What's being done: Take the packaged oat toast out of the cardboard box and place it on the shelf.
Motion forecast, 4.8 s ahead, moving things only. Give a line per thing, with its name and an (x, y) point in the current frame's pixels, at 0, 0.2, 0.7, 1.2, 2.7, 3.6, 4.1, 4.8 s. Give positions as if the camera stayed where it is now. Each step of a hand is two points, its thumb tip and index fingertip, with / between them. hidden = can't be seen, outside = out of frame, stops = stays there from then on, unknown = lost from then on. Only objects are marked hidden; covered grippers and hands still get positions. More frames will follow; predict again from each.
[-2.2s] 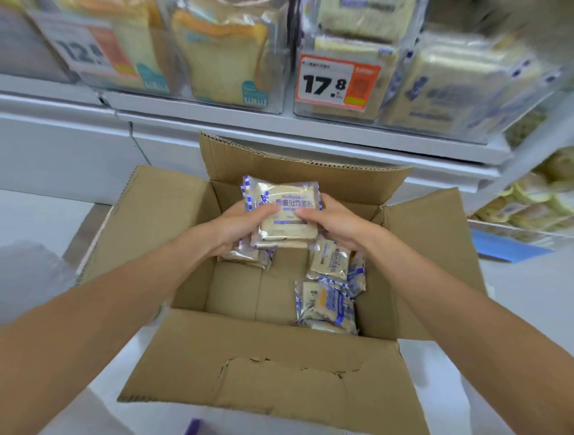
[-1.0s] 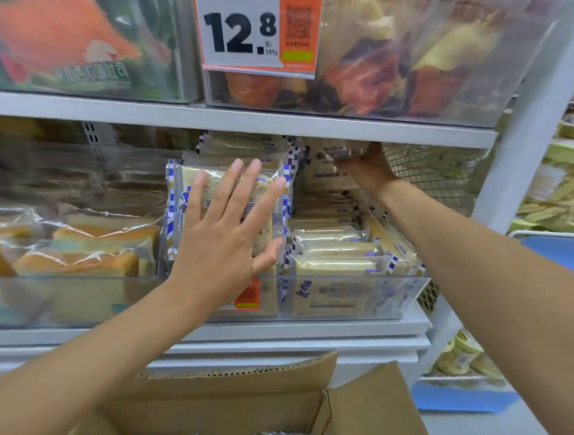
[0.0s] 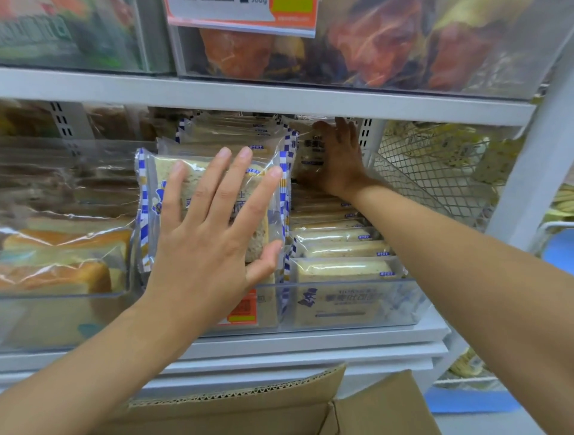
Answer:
stack of oat toast packs: (314, 148) (312, 147) (317, 151) (338, 147) stops
left hand: (269, 233)/(264, 168) (270, 233)/(265, 167) (271, 234)/(268, 167) (249, 248)/(186, 152) outside outside outside (264, 425)/(274, 429)
right hand: (295, 173)/(317, 122) (296, 173)/(311, 125) (300, 173)/(317, 124) (302, 149)/(313, 135) outside outside outside (288, 430)/(319, 361)

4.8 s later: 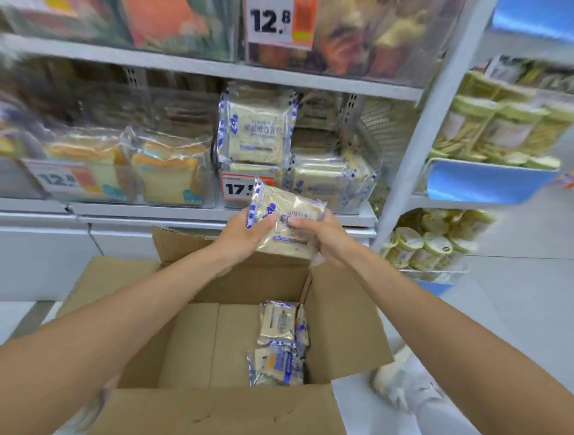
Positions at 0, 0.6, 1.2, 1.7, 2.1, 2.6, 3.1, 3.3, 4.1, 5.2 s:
oat toast pack: (287, 222) (332, 120) (316, 113) stops
oat toast pack: (278, 323) (278, 323) (278, 323) (278, 323) (278, 323) (278, 323) (281, 320) (281, 320) (222, 347) (224, 305)
oat toast pack: hidden hidden hidden hidden hidden hidden hidden hidden (275, 321) (230, 291)
left hand: (278, 215)/(281, 216) (281, 152)/(285, 120) (281, 153)/(285, 120) (281, 153)/(285, 120) (282, 153)/(286, 120) (260, 231)/(261, 211) (222, 304)/(232, 281) (227, 299)/(234, 282) (207, 336)/(205, 335) (197, 272)/(223, 286)
right hand: (286, 225)/(301, 217) (326, 117)/(340, 115) (308, 127)/(326, 93) (304, 129)/(326, 93) (304, 133)/(315, 104) (288, 247)/(284, 238) (263, 331)/(272, 314) (266, 329)/(276, 312) (264, 324)/(268, 307) (233, 294)/(233, 288)

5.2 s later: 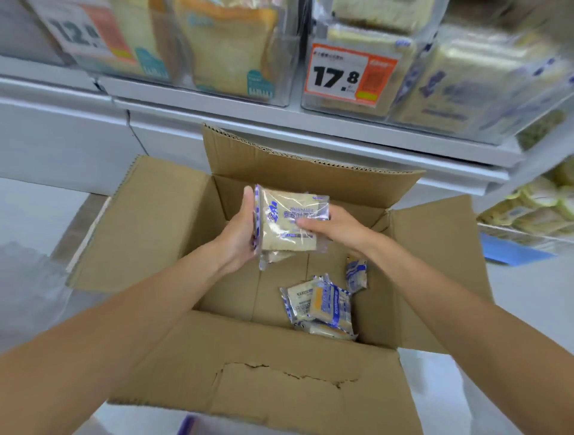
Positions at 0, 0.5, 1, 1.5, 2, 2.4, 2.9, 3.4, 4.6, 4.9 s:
oat toast pack: (291, 220) (470, 86) outside outside outside stops
oat toast pack: (330, 303) (330, 303) (330, 303) (330, 303) (330, 303) (330, 303) (315, 268) (267, 250) (316, 204) (407, 142)
oat toast pack: (300, 300) (300, 300) (300, 300) (300, 300) (300, 300) (300, 300) (300, 300) (300, 300) (327, 214) (420, 158)
left hand: (257, 192)/(286, 214) (432, 33)/outside outside (412, 3)/outside (401, 97)/(412, 58) (286, 244)/(286, 226) (276, 261)/(261, 238) (263, 255)/(262, 248) (324, 198)/(326, 193) (405, 118)/(391, 123)
right hand: (298, 225)/(296, 218) (478, 86)/(478, 73) outside outside (448, 105)/(444, 85) (329, 285)/(332, 282) (318, 264)/(306, 253) (307, 254)/(305, 246) (324, 202)/(333, 171) (423, 147)/(422, 134)

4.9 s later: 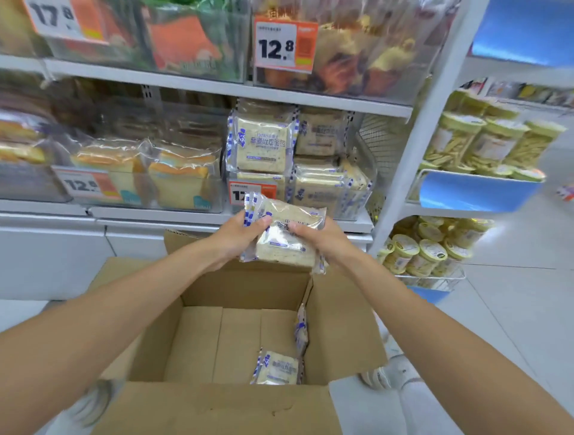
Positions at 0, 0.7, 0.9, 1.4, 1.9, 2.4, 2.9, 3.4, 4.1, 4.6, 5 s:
oat toast pack: (286, 236) (321, 142) (322, 143) (316, 143) (317, 142) (323, 141) stops
oat toast pack: (277, 370) (277, 370) (277, 370) (277, 370) (277, 370) (277, 370) (277, 370) (237, 334) (197, 313) (234, 274) (315, 185)
oat toast pack: (301, 330) (301, 330) (301, 330) (301, 330) (301, 330) (301, 330) (301, 330) (301, 330) (266, 357) (248, 282) (318, 187)
left hand: (273, 218)/(272, 220) (274, 167)/(279, 141) (274, 167)/(279, 141) (274, 166)/(279, 140) (275, 166)/(279, 141) (269, 204)/(270, 190) (222, 319)/(221, 303) (240, 338)/(233, 340) (190, 319)/(191, 316) (238, 273)/(227, 267) (305, 180)/(291, 175)
right hand: (286, 230)/(293, 223) (317, 133)/(334, 138) (320, 151)/(357, 133) (309, 161)/(313, 128) (310, 160)/(309, 127) (301, 204)/(302, 198) (275, 354)/(272, 347) (260, 337)/(262, 321) (259, 353)/(262, 337) (253, 277)/(265, 248) (316, 195)/(332, 178)

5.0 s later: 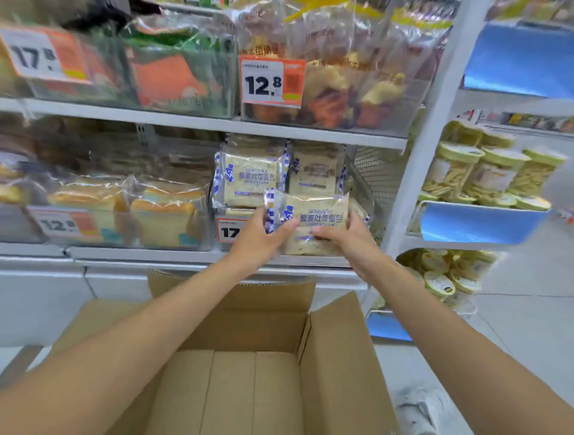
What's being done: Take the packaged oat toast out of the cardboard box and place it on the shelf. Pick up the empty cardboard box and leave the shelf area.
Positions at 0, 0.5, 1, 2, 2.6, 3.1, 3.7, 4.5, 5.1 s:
brown cardboard box: (229, 372) (229, 372) (229, 372) (229, 372) (229, 372) (208, 397) (213, 398) outside outside
oat toast pack: (312, 222) (319, 185) (316, 184) (318, 185) (318, 185) (318, 185) (318, 185) (318, 185) hidden
left hand: (296, 217)/(282, 210) (276, 197)/(271, 165) (275, 198)/(271, 164) (276, 197)/(275, 164) (244, 260)/(245, 227) (70, 376)/(22, 344) (124, 393)/(127, 360) (354, 402)/(341, 347) outside
right hand: (309, 233)/(327, 213) (315, 190)/(341, 172) (297, 196)/(296, 168) (301, 193)/(314, 159) (292, 260)/(296, 234) (339, 395)/(340, 349) (290, 382)/(307, 357) outside unknown

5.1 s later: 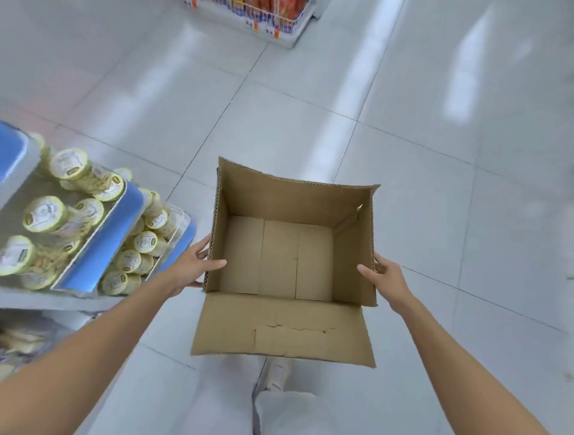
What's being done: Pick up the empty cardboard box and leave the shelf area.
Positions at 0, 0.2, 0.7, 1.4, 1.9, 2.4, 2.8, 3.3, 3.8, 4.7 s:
brown cardboard box: (285, 256) (325, 224) (450, 113) (522, 11) outside outside outside outside outside outside
left hand: (227, 262)/(212, 234) (270, 211)/(261, 186) (410, 89)/(401, 79) outside outside outside outside outside outside outside
right hand: (359, 270)/(358, 254) (399, 248)/(399, 234) (507, 133)/(507, 142) (573, 29)/(573, 32) outside outside outside outside outside outside

